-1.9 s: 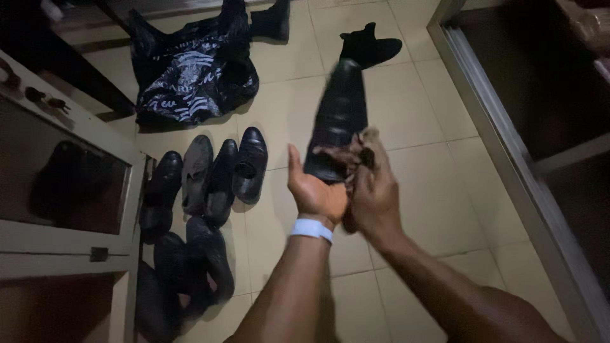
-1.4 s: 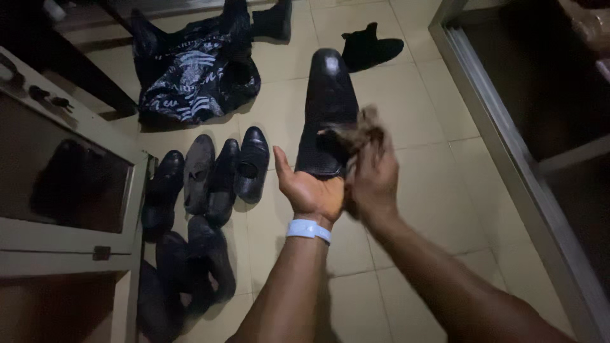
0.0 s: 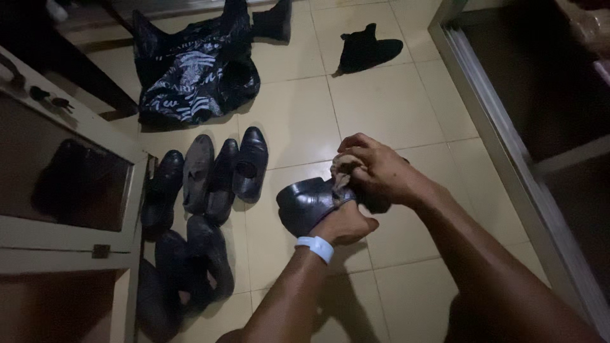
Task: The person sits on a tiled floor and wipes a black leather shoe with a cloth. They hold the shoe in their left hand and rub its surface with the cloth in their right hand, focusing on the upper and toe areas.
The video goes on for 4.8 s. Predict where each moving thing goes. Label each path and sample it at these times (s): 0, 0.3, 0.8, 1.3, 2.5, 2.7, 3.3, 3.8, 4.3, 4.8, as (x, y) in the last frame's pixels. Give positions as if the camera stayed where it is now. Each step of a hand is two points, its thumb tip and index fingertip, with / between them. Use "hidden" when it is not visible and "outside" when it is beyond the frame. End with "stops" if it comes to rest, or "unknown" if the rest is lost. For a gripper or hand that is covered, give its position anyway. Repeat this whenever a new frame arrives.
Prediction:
black leather slip-on shoe: (329, 195) (359, 188) (357, 179) (322, 183) (327, 143) (318, 130) (323, 141) (335, 172) (338, 177) (331, 171)
brown wiping cloth: (344, 172) (312, 193) (310, 197) (318, 188) (345, 91) (353, 171) (342, 169) (337, 154) (322, 171) (308, 170)
left hand: (368, 224)/(357, 218) (372, 213)/(362, 201) (369, 206)/(357, 193) (376, 202)/(364, 192) (276, 145)/(324, 120) (260, 143)/(309, 112) (268, 153)/(318, 132) (289, 158)/(337, 145) (286, 176)/(322, 159) (281, 180)/(304, 168)
right hand: (352, 176)/(331, 163) (313, 225)/(287, 219) (333, 212)/(305, 204) (349, 191)/(323, 177) (362, 131)/(362, 104) (348, 193)/(337, 187) (343, 177)/(340, 165) (333, 178)/(325, 159) (323, 183)/(313, 169) (317, 185)/(308, 169)

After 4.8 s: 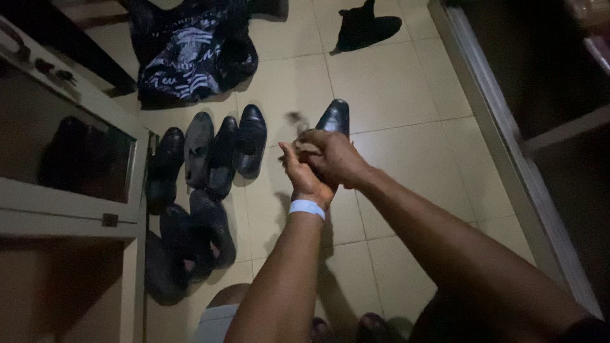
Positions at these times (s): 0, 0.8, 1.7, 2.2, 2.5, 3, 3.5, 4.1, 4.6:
black leather slip-on shoe: (327, 143) (324, 150) (327, 166) (324, 167) (331, 163) (331, 165) (319, 176) (322, 178) (331, 182)
brown wiping cloth: (304, 141) (316, 125) (335, 120) (324, 131) (337, 117) (342, 114) (338, 133) (339, 135) (333, 151)
left hand: (277, 149)/(300, 140) (272, 147)/(316, 137) (283, 147)/(335, 130) (285, 149)/(330, 132) (290, 144)/(337, 126) (308, 153)/(335, 135) (356, 196)/(340, 193) (352, 192)/(350, 190) (312, 161)/(341, 148)
right hand: (312, 156)/(304, 140) (318, 128)/(325, 114) (323, 128)/(326, 115) (313, 144)/(310, 140) (322, 128)/(328, 115) (331, 133)/(326, 122) (339, 134)/(337, 128) (343, 133)/(329, 129) (331, 164)/(327, 153)

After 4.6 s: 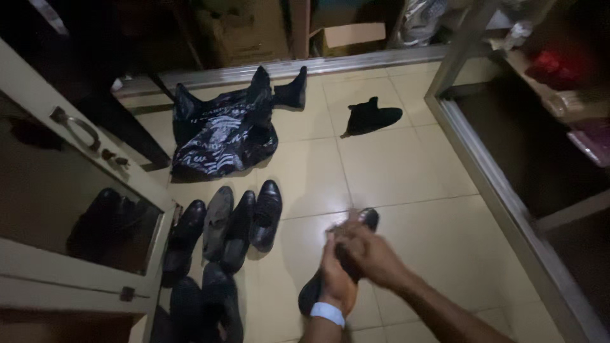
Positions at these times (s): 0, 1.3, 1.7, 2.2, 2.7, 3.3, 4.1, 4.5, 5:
black leather slip-on shoe: (345, 259) (339, 242) (344, 250) (339, 248) (337, 237) (339, 225) (337, 222) (350, 223) (353, 243)
brown wiping cloth: (346, 229) (347, 214) (351, 218) (346, 214) (333, 225) (356, 219) (362, 226) (337, 220) (344, 216)
left hand: (327, 238)/(353, 226) (308, 235)/(338, 227) (315, 241)/(348, 226) (309, 237)/(343, 221) (304, 237)/(337, 223) (305, 225)/(342, 216) (303, 223)/(334, 220) (307, 224)/(337, 211) (321, 227)/(353, 215)
right hand: (344, 242)/(340, 230) (349, 240)/(351, 220) (351, 238)/(354, 214) (346, 240)/(339, 213) (337, 243)/(330, 220) (354, 236)/(363, 209) (359, 231)/(366, 205) (344, 244)/(333, 217) (350, 230)/(334, 220)

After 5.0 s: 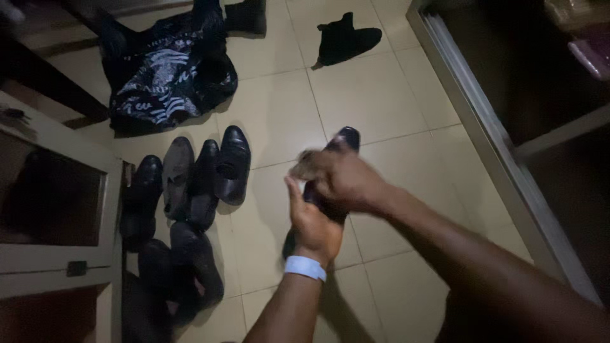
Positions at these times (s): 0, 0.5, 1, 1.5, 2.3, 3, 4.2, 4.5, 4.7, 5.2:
black leather slip-on shoe: (325, 193) (318, 200) (342, 189) (315, 209) (314, 194) (308, 210) (317, 205) (316, 204) (316, 195) (320, 188)
brown wiping cloth: (313, 164) (308, 186) (298, 225) (312, 190) (314, 155) (310, 170) (315, 155) (314, 164) (301, 176) (299, 189)
left hand: (286, 180)/(324, 161) (361, 223)/(361, 219) (363, 231)/(363, 218) (362, 224)/(356, 217) (282, 181)/(318, 162) (273, 207)/(311, 185) (277, 196)/(320, 166) (276, 197)/(320, 169) (274, 199)/(309, 182) (271, 196)/(307, 173)
right hand: (321, 179)/(302, 169) (326, 194)/(313, 188) (321, 237)/(306, 226) (327, 198)/(307, 194) (328, 188)/(305, 164) (316, 197)/(307, 166) (319, 183)/(304, 155) (321, 195)/(299, 175) (319, 203)/(295, 183) (317, 216)/(295, 194)

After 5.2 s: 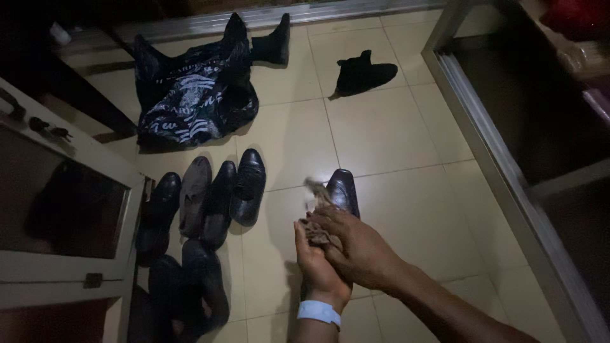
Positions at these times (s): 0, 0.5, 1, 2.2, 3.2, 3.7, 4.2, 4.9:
black leather slip-on shoe: (338, 217) (322, 213) (315, 201) (325, 233) (340, 232) (335, 241) (339, 243) (337, 236)
brown wiping cloth: (317, 217) (330, 196) (342, 205) (340, 216) (332, 200) (328, 226) (332, 232) (321, 248)
left hand: (291, 223)/(325, 202) (283, 218)/(330, 200) (273, 212)/(313, 191) (292, 238)/(319, 224) (343, 240)/(350, 233) (371, 264)/(361, 254) (379, 267)/(370, 270) (380, 263)/(373, 257)
right hand: (334, 245)/(313, 221) (336, 228)/(334, 191) (346, 229)/(343, 213) (349, 233)/(348, 208) (337, 213)/(331, 206) (335, 230)/(332, 226) (342, 237)/(333, 233) (349, 252)/(328, 240)

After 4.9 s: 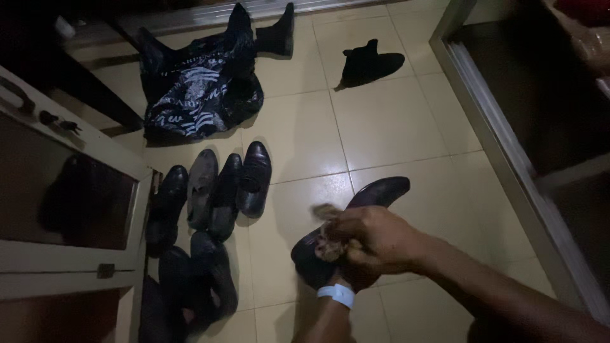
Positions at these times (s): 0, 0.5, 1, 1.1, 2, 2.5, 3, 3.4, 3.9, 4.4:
black leather slip-on shoe: (343, 227) (351, 199) (341, 200) (344, 203) (344, 201) (322, 180) (323, 176) (326, 174) (326, 180) (363, 204)
brown wiping cloth: (329, 236) (338, 201) (349, 165) (350, 161) (355, 143) (348, 217) (348, 182) (357, 187) (342, 167) (350, 169)
left hand: (386, 254)/(379, 248) (305, 203)/(339, 188) (302, 191)/(346, 175) (303, 188)/(351, 171) (305, 188)/(350, 169) (272, 190)/(312, 171) (276, 189)/(303, 178) (281, 193)/(303, 188) (282, 183)/(330, 162) (344, 187)/(366, 171)
right hand: (356, 241)/(335, 229) (349, 241)/(333, 210) (350, 180)/(348, 156) (351, 171)/(348, 147) (350, 163)/(342, 141) (352, 198)/(352, 195) (358, 168)/(354, 146) (359, 178)/(365, 161) (350, 192)/(345, 155) (340, 173)/(338, 169)

